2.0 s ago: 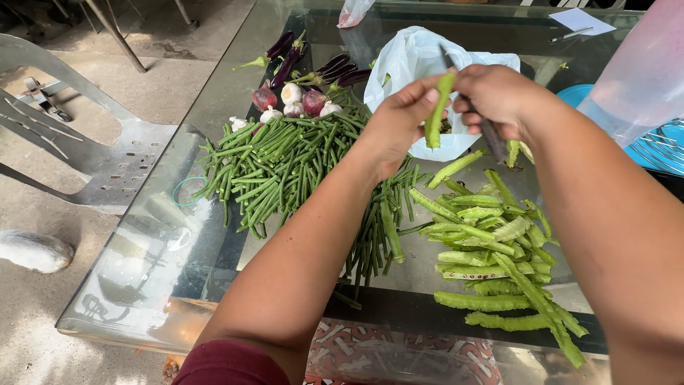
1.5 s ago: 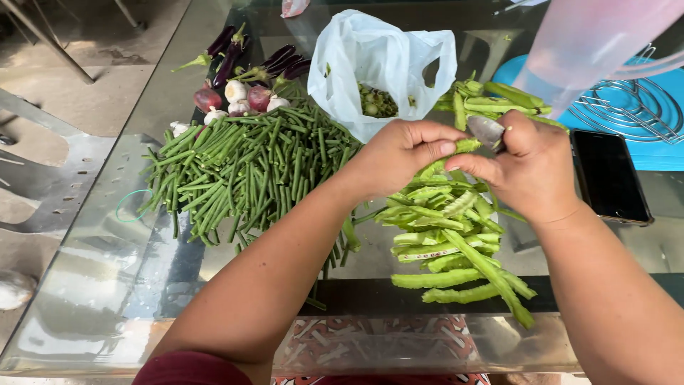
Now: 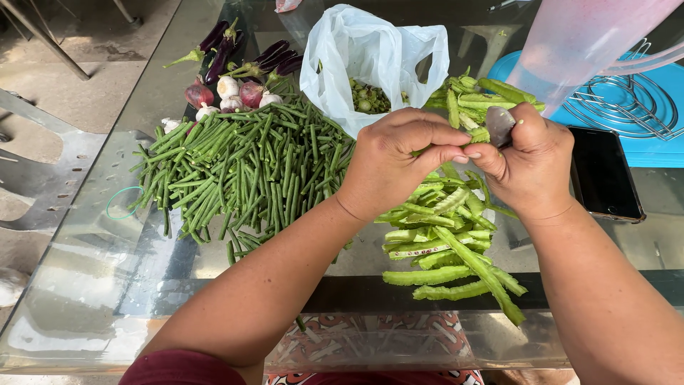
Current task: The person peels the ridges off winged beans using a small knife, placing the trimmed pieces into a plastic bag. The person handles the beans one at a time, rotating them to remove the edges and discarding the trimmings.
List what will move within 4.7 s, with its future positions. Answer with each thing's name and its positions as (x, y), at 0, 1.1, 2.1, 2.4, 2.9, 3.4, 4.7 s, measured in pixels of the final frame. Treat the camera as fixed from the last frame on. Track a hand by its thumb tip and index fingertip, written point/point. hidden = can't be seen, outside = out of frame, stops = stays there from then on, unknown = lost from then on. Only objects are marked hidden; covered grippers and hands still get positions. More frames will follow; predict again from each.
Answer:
small knife: (500, 126) (539, 92) (473, 120) (471, 117) (529, 136) (499, 121) (417, 50)
green winged bean: (470, 137) (505, 116) (498, 103) (493, 89) hidden hidden hidden
pale winged bean: hidden hidden hidden hidden (479, 130) (476, 132) (357, 81)
left hand: (459, 153)/(462, 134) (473, 155)/(468, 127) (467, 143)/(461, 121) (475, 166)/(468, 108) (445, 157)/(447, 147) (442, 175)/(442, 152) (366, 71)/(359, 65)
right hand: (461, 155)/(508, 142) (509, 129)/(514, 108) (468, 131)/(470, 136) (488, 115)/(476, 163) (578, 80)/(540, 153) (493, 142)/(511, 138) (418, 61)/(440, 87)

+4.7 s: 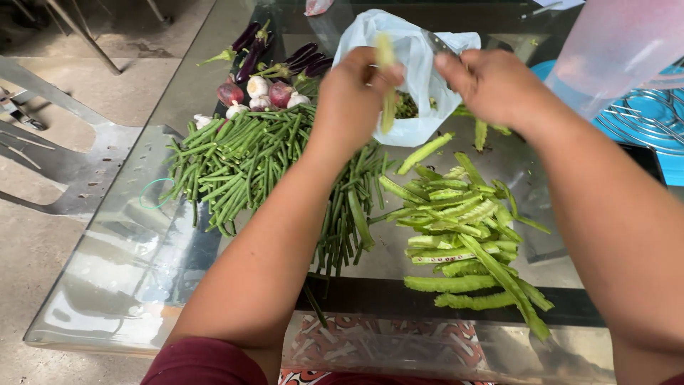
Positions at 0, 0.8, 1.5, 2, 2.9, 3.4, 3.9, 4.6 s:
small knife: (446, 53) (422, 100) (475, 56) (433, 33) (511, 122) (547, 100) (562, 95) (538, 107)
pale winged bean: (387, 82) (363, 83) (434, 94) (412, 107) (476, 136) (492, 122) (506, 118) (522, 119)
left hand: (397, 72)/(389, 67) (341, 80)/(350, 72) (437, 114)/(436, 79) (430, 118)/(411, 105) (465, 152)/(462, 142) (478, 163)/(460, 106) (482, 142)/(486, 122) (500, 144)/(509, 122)
right hand: (446, 65)/(467, 90) (405, 52)/(418, 99) (466, 67)/(487, 81) (428, 49)/(449, 51) (461, 152)/(523, 142) (515, 116)/(527, 127) (513, 135)/(541, 113) (504, 135)/(515, 116)

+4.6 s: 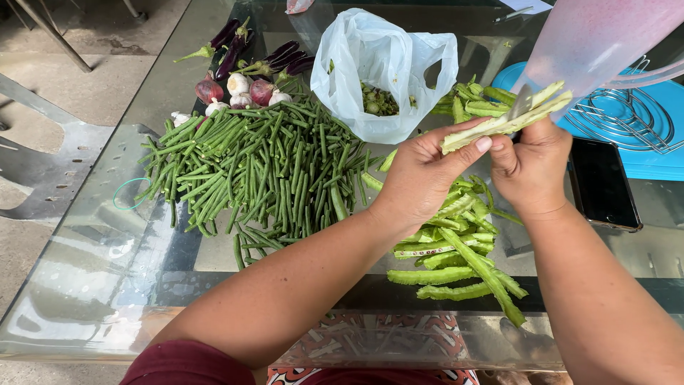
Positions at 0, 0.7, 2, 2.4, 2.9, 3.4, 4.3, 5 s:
small knife: (519, 109) (513, 103) (544, 103) (540, 103) (561, 92) (542, 122) (432, 105) (404, 98)
pale winged bean: (504, 121) (530, 98) (433, 177) (433, 177) hidden hidden hidden hidden
slender light green winged bean: (389, 159) (389, 159) (389, 159) (441, 128) (453, 210) stops
green winged bean: hidden hidden hidden hidden (502, 117) (474, 115) (366, 83) (349, 73)
left hand: (483, 145)/(492, 123) (479, 140)/(493, 118) (387, 159)/(391, 154) (418, 148)/(419, 151) (449, 174)/(440, 169) (463, 132)/(463, 100) (356, 95)/(352, 96) (346, 76)/(344, 77)
right hand: (487, 136)/(497, 118) (481, 138)/(499, 124) (518, 130)/(545, 121) (520, 120)/(548, 122) (542, 110)/(560, 118) (508, 116)/(517, 120) (393, 58)/(421, 100) (385, 54)/(397, 96)

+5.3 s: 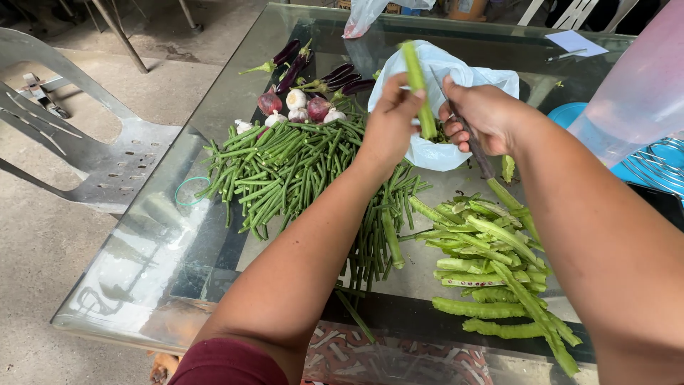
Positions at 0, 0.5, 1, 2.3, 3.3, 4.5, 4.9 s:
small knife: (462, 121) (568, 137) (571, 152) (606, 149) (612, 125) (520, 151) (568, 179)
green winged bean: (418, 91) (493, 140) (510, 162) (541, 163) (586, 140) (562, 141) (530, 174)
left hand: (421, 94)/(421, 85) (485, 154)/(491, 131) (506, 174)/(508, 156) (528, 187)/(532, 158) (533, 175)/(535, 142) (518, 180)/(507, 172) (522, 177)/(523, 167)
right hand: (447, 78)/(448, 117) (514, 159)/(551, 146) (510, 172)/(574, 161) (531, 172)/(581, 147) (604, 140)/(577, 172) (533, 160)/(518, 177) (606, 143)/(581, 209)

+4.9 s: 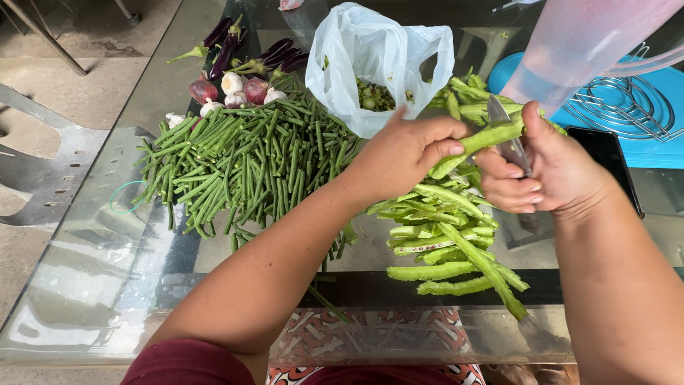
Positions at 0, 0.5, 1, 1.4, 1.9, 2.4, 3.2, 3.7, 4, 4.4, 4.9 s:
small knife: (510, 144) (524, 106) (494, 94) (449, 106) (408, 104) (407, 100) (506, 108) (517, 130) (528, 122) (534, 119) (528, 110)
green winged bean: (476, 143) (454, 215) stops
green winged bean: hidden (492, 110) (454, 105) (398, 83) (329, 75) (336, 76) (456, 133) (472, 149) (477, 149) (484, 146) (489, 143)
left hand: (463, 149)/(465, 138) (459, 203)/(453, 186) (422, 122)/(429, 114) (379, 96)/(387, 98) (339, 76)/(347, 73) (341, 79)/(341, 76) (437, 150)/(439, 127) (458, 168)/(463, 146) (461, 167)/(466, 145) (470, 165)/(475, 143) (479, 164)/(479, 139)
right hand: (541, 103)/(526, 173) (508, 128)/(528, 106) (453, 122)/(487, 82) (420, 56)/(433, 99) (380, 44)/(389, 96) (374, 55)/(393, 92) (464, 150)/(514, 126) (473, 164)/(533, 140) (480, 159)/(538, 137) (488, 154)/(536, 133) (489, 151)/(530, 123)

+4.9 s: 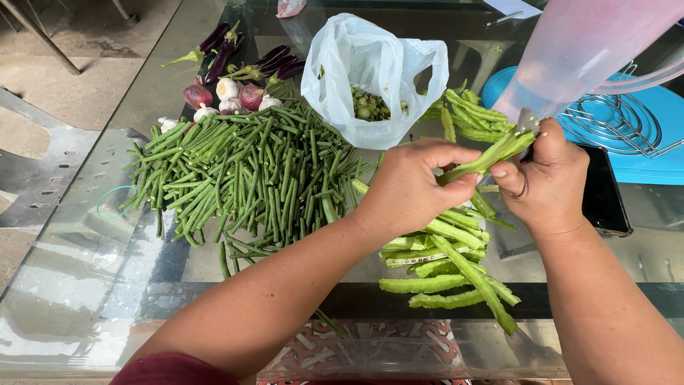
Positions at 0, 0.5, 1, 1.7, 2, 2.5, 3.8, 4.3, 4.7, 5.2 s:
small knife: (525, 128) (508, 134) (526, 119) (509, 130) (483, 138) (468, 145) (487, 132) (413, 117) (410, 114) (406, 109)
green winged bean: (486, 159) (488, 154) (506, 141) (522, 130) (516, 123) (500, 126) (464, 242) stops
green winged bean: hidden hidden hidden hidden hidden hidden (423, 116) (376, 109) (342, 75) (346, 83)
left hand: (476, 181)/(477, 156) (480, 177)/(480, 150) (492, 171)/(484, 131) (479, 169)/(480, 147) (476, 166)/(472, 144) (473, 170)/(475, 137) (408, 125)/(407, 118) (374, 108)/(370, 111) (328, 80)/(337, 80) (338, 86)/(336, 83)
right hand: (486, 167)/(526, 140) (482, 163)/(504, 133) (518, 135)/(520, 148) (482, 160)/(502, 141) (482, 153)/(484, 144) (479, 160)/(469, 148) (452, 94)/(460, 117) (379, 76)/(402, 108) (391, 45)/(391, 102) (389, 61)/(393, 104)

